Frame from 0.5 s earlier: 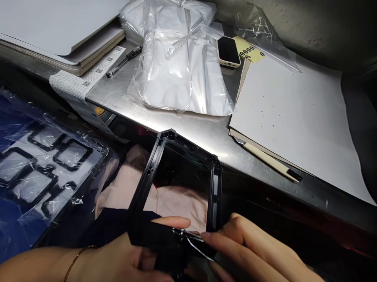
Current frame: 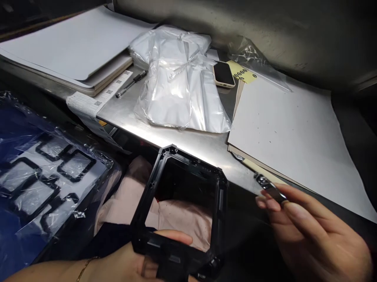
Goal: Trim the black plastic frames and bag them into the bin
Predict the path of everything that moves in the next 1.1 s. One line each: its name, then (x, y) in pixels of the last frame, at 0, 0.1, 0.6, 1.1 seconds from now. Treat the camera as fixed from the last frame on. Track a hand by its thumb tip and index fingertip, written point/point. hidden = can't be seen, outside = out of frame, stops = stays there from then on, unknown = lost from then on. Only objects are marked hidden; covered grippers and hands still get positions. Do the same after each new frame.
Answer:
black plastic frame: (181, 211) (182, 207) (172, 199) (171, 217)
metal nail clipper: (271, 189) (289, 168) (245, 174) (211, 221)
left hand: outside/(190, 243) (176, 279)/(189, 239) (170, 237)/(184, 228) unknown
right hand: (275, 198)/(274, 183) (292, 182)/(293, 172) (258, 177)/(244, 168) (222, 224)/(211, 216)

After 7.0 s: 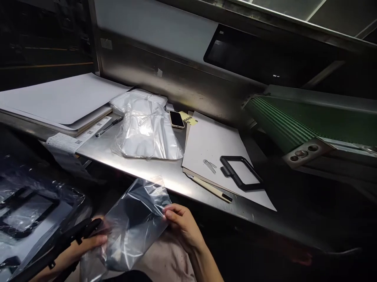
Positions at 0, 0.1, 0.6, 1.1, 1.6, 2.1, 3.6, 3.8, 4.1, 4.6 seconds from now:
black plastic frame: (62, 247) (52, 254) (42, 264) (72, 257) (109, 247) (121, 252) (105, 240) (116, 251) (142, 268) (127, 275)
clear plastic bag: (131, 225) (129, 227) (129, 241) (162, 226) outside (161, 267) (156, 218) (161, 215) (155, 213) hidden
left hand: (108, 232)/(109, 225) (106, 232)/(107, 221) (107, 229)/(106, 217) (119, 221)/(117, 214) (138, 228)/(138, 232) (157, 233)/(159, 237) (129, 212)/(128, 217) (128, 209)/(132, 213) (148, 218)/(148, 219) (125, 234)/(118, 248)
right hand: (165, 208)/(163, 210) (164, 216)/(166, 218) (166, 235)/(171, 234) (173, 224)/(173, 227) outside unknown

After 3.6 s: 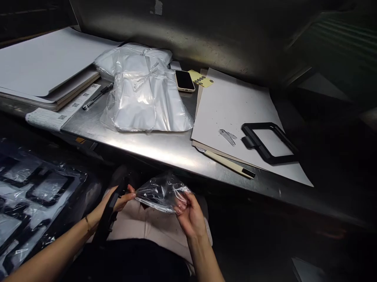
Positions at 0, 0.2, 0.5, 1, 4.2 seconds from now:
black plastic frame: (111, 215) (122, 226) (150, 238) (137, 243) (77, 201)
clear plastic bag: (162, 194) (168, 191) (161, 190) hidden (78, 202)
left hand: (133, 189)/(133, 194) (130, 187)/(137, 190) (154, 194)/(155, 194) (132, 208)/(127, 220) (91, 204)/(91, 198)
right hand: (187, 187)/(182, 192) (186, 181)/(180, 181) (170, 185)/(170, 193) unknown

